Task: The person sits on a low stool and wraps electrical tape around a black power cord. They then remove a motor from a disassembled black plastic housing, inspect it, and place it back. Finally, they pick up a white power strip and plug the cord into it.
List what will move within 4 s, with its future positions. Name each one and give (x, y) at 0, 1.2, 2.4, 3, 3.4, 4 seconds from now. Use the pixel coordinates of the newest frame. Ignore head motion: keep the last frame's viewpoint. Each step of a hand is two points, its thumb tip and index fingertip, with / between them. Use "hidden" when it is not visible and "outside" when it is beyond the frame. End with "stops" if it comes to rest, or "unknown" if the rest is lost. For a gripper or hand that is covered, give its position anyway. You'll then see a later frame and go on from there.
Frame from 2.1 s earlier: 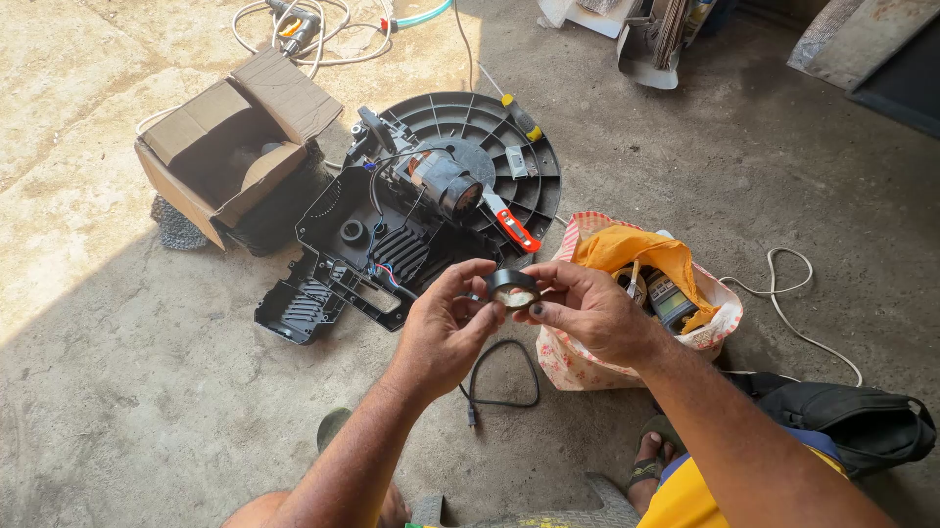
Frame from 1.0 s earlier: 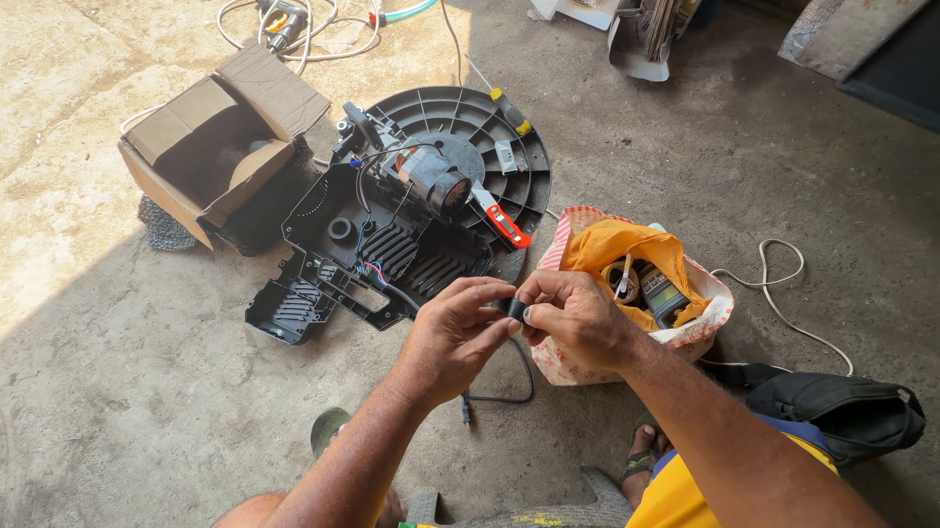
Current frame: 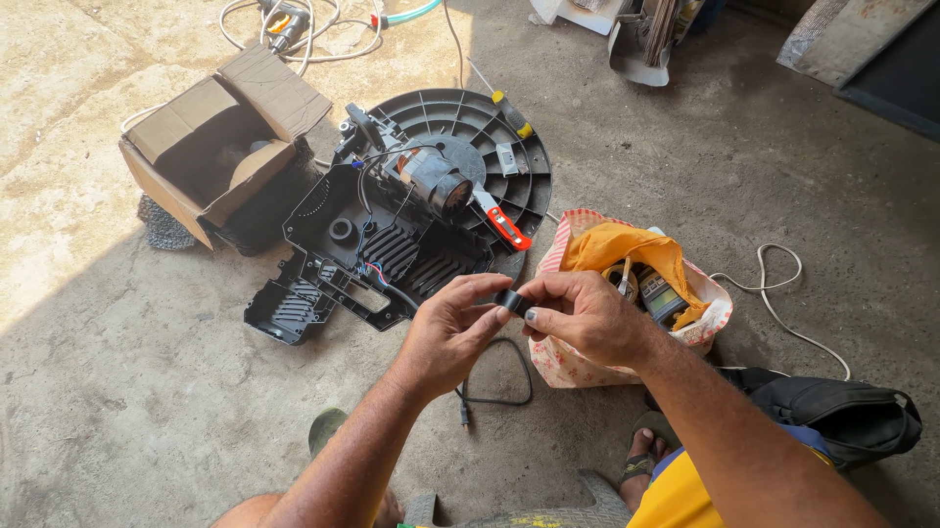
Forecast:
black electrical tape roll: (514, 302) (519, 299) (504, 295) (505, 288) (504, 297) (536, 300)
left hand: (509, 312)/(515, 283) (500, 317)/(492, 313) (489, 312)/(489, 277) (490, 296)/(484, 294) (480, 298)/(469, 301) (493, 297)/(480, 297)
right hand: (530, 317)/(513, 308) (517, 324)/(511, 304) (517, 309)/(510, 291) (504, 306)/(505, 284) (521, 319)/(511, 293) (523, 302)/(530, 303)

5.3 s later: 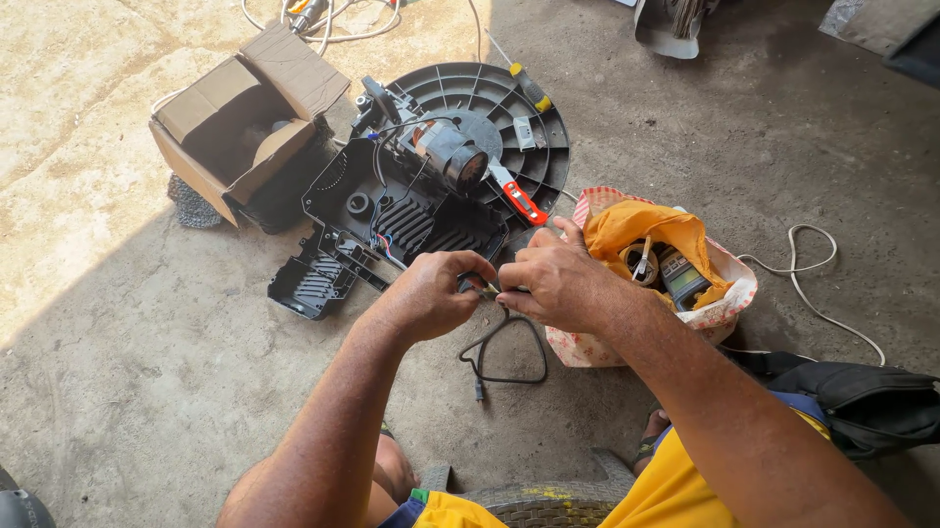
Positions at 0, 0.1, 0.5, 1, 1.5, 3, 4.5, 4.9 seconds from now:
black electrical tape roll: (477, 285) (479, 284) (482, 289) (476, 276) (491, 290) (506, 295) (483, 288) (487, 312)
black power cord: (485, 340) (486, 340) (524, 328) (519, 303) (522, 304) (555, 317) (550, 331) (553, 363)
left hand: (476, 296)/(493, 280) (477, 304)/(488, 285) (499, 301)/(498, 287) (464, 258)/(473, 245) (470, 268)/(468, 276) (485, 282)/(483, 272) (474, 269)/(468, 272) (473, 278)/(473, 293)
right hand: (502, 304)/(516, 293) (504, 303)/(513, 292) (515, 290)/(505, 272) (505, 244)/(487, 247) (505, 255)/(499, 235) (517, 275)/(502, 217) (518, 270)/(508, 259) (499, 305)/(474, 290)

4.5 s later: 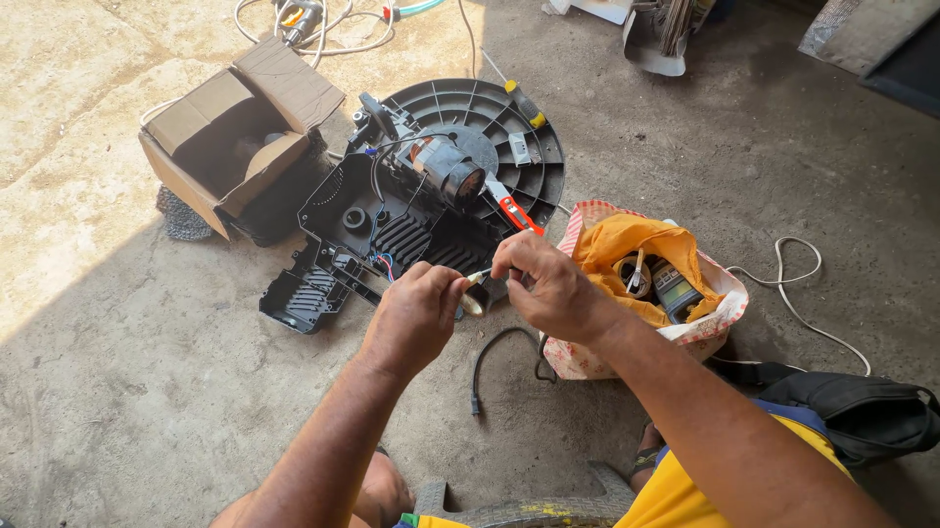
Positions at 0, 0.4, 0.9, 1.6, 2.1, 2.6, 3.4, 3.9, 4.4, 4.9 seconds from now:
black electrical tape roll: (474, 301) (479, 325) (499, 288) (480, 325) (501, 280) (478, 304) (477, 312) (483, 307) (486, 294) (437, 262)
black power cord: (542, 343) (546, 374) (556, 331) (553, 378) (573, 355) (567, 356) (553, 344) (546, 343) (528, 331) (533, 349)
left hand: (466, 282)/(460, 284) (465, 290)/(465, 305) (488, 323)/(482, 318) (463, 298)/(462, 304) (488, 316)/(489, 305) (470, 312)/(464, 300) (463, 293)/(462, 293) (460, 292)/(470, 288) (494, 318)/(485, 292) (414, 256)/(436, 262)
right hand: (510, 282)/(500, 271) (490, 317)/(466, 302) (498, 281)/(498, 280) (494, 310)/(469, 298) (499, 273)/(497, 278) (492, 308)/(484, 298) (491, 290)/(484, 290) (493, 287)/(479, 287) (510, 270)/(497, 283) (483, 283)/(479, 287)

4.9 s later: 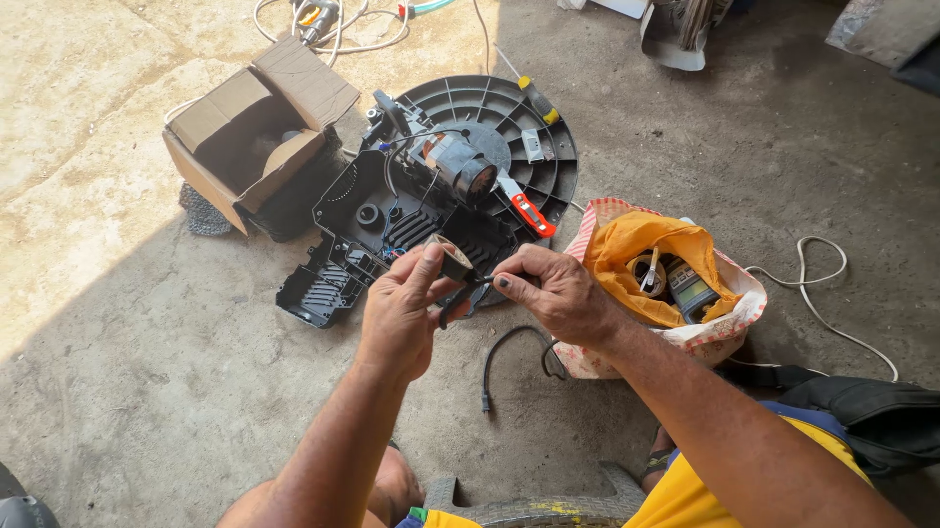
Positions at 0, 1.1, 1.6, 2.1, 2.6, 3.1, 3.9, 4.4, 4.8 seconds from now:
black electrical tape roll: (452, 260) hidden (483, 312) (457, 258) (490, 253) (471, 298) (453, 263) (487, 313) (488, 300)
black power cord: (548, 348) (544, 315) (559, 320) (550, 349) (543, 321) (541, 323) (531, 329) (552, 327) (547, 273)
left hand: (429, 253)/(451, 259) (505, 330)/(489, 311) (504, 317)/(504, 314) (431, 244)/(447, 254) (503, 326)/(462, 280) (486, 297)/(480, 280) (453, 262)/(460, 267) (488, 295)/(478, 284) (478, 271)/(479, 285)
right hand: (498, 281)/(494, 285) (523, 255)/(518, 252) (527, 257)/(523, 261) (500, 312)/(502, 298) (519, 264)/(515, 273) (528, 258)/(522, 272) (502, 282)/(497, 295) (508, 263)/(504, 275) (475, 312)/(489, 301)

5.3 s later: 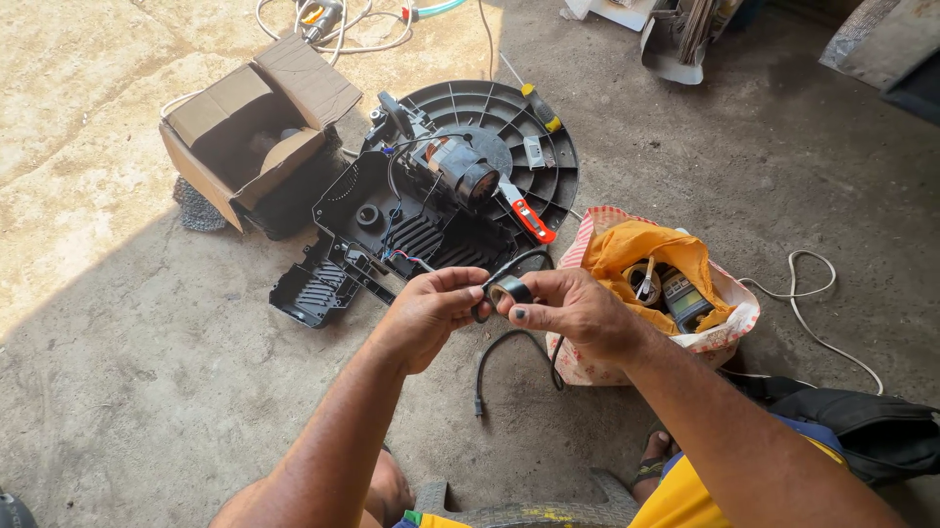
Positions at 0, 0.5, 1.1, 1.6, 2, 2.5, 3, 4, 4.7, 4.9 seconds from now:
black electrical tape roll: (510, 293) (504, 270) (504, 282) (514, 304) (504, 305) hidden hidden (676, 288) (642, 284) (642, 284)
black power cord: (543, 257) (539, 324) (551, 265) (545, 272) (530, 258) (535, 261) (531, 248) (548, 276) (540, 338) (560, 337)
left hand: (480, 286)/(488, 276) (511, 312)/(507, 301) (479, 278)/(489, 277) (501, 298)/(501, 296) (489, 282)/(497, 294) (491, 286)/(485, 286) (484, 263)/(479, 289) (483, 260)/(485, 285) (514, 316)/(504, 343) (515, 348)/(484, 368)
right hand: (517, 314)/(506, 310) (508, 266)/(509, 273) (507, 303)/(500, 279) (529, 309)/(515, 309) (522, 318)/(527, 327) (506, 294)/(500, 297) (502, 271)/(503, 286) (675, 266)/(671, 262) (534, 316)/(528, 308) (540, 352)/(539, 341)

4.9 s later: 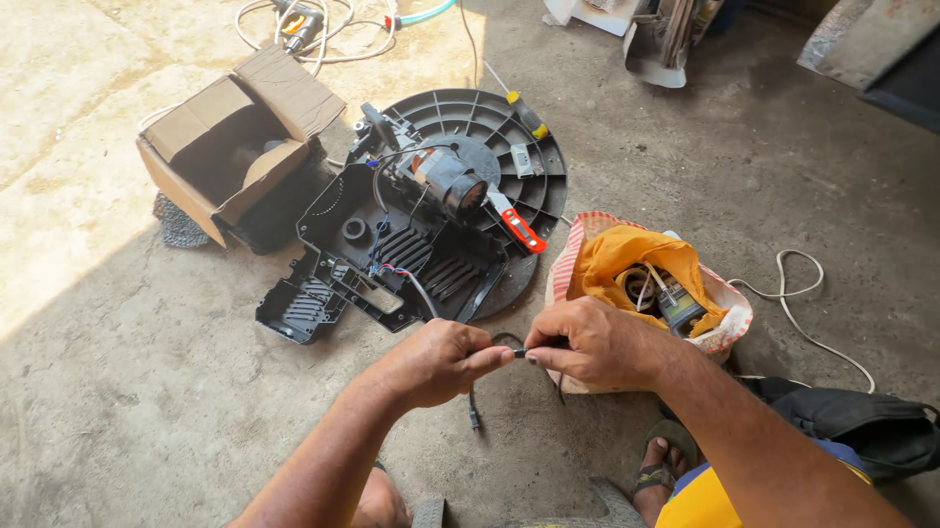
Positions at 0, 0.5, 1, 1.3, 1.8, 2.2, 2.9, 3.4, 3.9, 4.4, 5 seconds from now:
black power cord: (552, 345) (553, 365) (551, 356) (511, 391) (502, 373) (505, 382) (470, 336) (467, 335) (476, 335) stops
left hand: (508, 357)/(478, 378) (468, 275)/(467, 309) (442, 286)/(433, 288) (439, 304)/(441, 293) (431, 301)/(439, 298) (416, 298)/(412, 300) (437, 306)/(451, 326) (446, 313)/(455, 333) (454, 314)/(459, 330) stops
right hand: (533, 361)/(532, 349) (516, 302)/(543, 323) (499, 288)/(493, 283) (474, 335)/(468, 328) (483, 337)/(476, 333) (478, 337)/(474, 335) (483, 343)/(481, 340) (476, 342)/(472, 337) (479, 336)/(485, 333) stops

